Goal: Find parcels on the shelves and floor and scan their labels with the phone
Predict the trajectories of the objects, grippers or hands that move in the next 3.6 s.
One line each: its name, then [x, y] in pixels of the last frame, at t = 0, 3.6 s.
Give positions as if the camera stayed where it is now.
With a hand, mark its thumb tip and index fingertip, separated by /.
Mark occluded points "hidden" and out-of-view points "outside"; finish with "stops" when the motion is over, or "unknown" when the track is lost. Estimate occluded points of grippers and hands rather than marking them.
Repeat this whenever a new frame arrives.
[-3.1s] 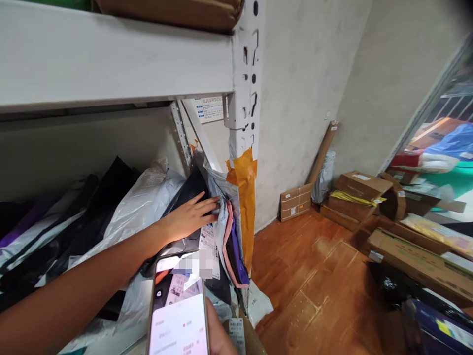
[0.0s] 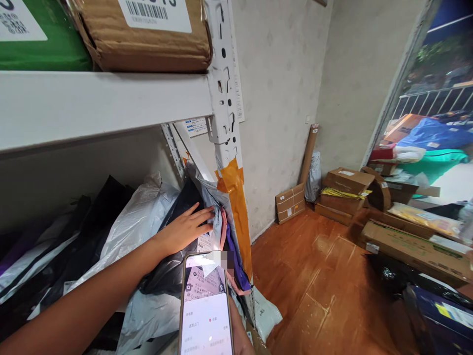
smartphone: [206, 312] [227, 301]
light gray mailer bag: [213, 235] [187, 248]
glossy dark gray mailer bag: [174, 245] [148, 263]
left hand: [204, 232]/[211, 230] [177, 304]/[195, 282]
right hand: outside/[201, 281] [253, 290]/[223, 275]

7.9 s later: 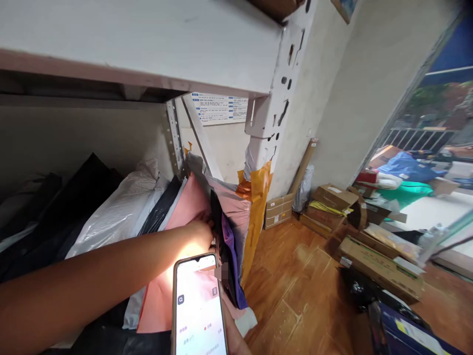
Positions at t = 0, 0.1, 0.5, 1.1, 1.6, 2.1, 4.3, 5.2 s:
smartphone: [199, 318] [199, 315] [211, 313] [198, 319] [201, 313] [202, 314] hidden [249, 324]
pink mailer bag: [174, 266] [175, 264] [179, 258] [153, 270] [152, 262] [153, 262] [164, 264] [156, 261]
left hand: [212, 246]/[214, 233] [213, 238]/[212, 216] [193, 203]/[202, 198] [164, 200]/[173, 190] [165, 200]/[172, 188] [167, 200]/[173, 189] [170, 199]/[173, 188] [173, 198]/[172, 187]
right hand: [208, 325]/[186, 294] [215, 331]/[191, 288] [237, 346]/[208, 277] [235, 336]/[202, 288] [237, 329]/[209, 274] [228, 317]/[208, 280] unknown

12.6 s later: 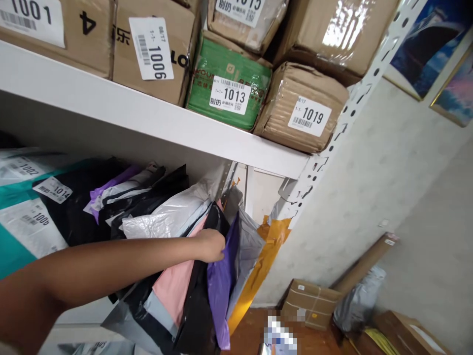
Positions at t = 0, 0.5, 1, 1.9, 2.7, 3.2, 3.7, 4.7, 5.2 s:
smartphone: hidden hidden hidden [228, 299] hidden hidden [166, 333] outside outside
purple mailer bag: [222, 276] [203, 280] [197, 267] [196, 266] [201, 273] [202, 275] [216, 272] [233, 267] [232, 265]
black mailer bag: [200, 291] [193, 235] [188, 233] [187, 232] [186, 229] [188, 229] [196, 294] [221, 277] [218, 265]
left hand: [223, 256]/[217, 255] [193, 276]/[181, 289] [187, 285]/[175, 292] [187, 286]/[180, 292] [180, 287]/[170, 293] [182, 285]/[180, 292] [213, 242]/[205, 251] [235, 238]/[229, 240] outside

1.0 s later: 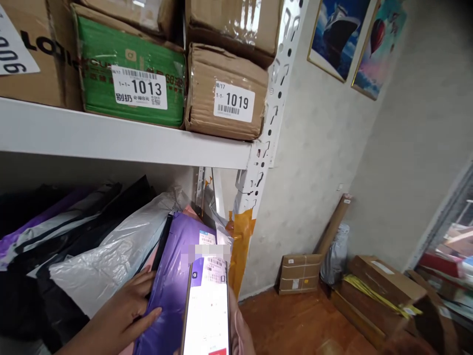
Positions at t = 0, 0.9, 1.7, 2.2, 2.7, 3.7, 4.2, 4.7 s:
smartphone: hidden [205, 314] hidden hidden outside outside outside outside
purple mailer bag: [176, 286] [174, 285] [183, 290] [184, 292] [197, 284] [214, 272] stops
black mailer bag: [160, 251] [159, 251] [158, 247] [160, 246] [178, 317] [204, 287] [196, 276] [196, 276]
left hand: [162, 312]/[150, 326] [162, 314]/[156, 324] [156, 318]/[145, 329] [157, 315]/[157, 323] [187, 254]/[178, 266] [211, 241]/[206, 246] outside outside

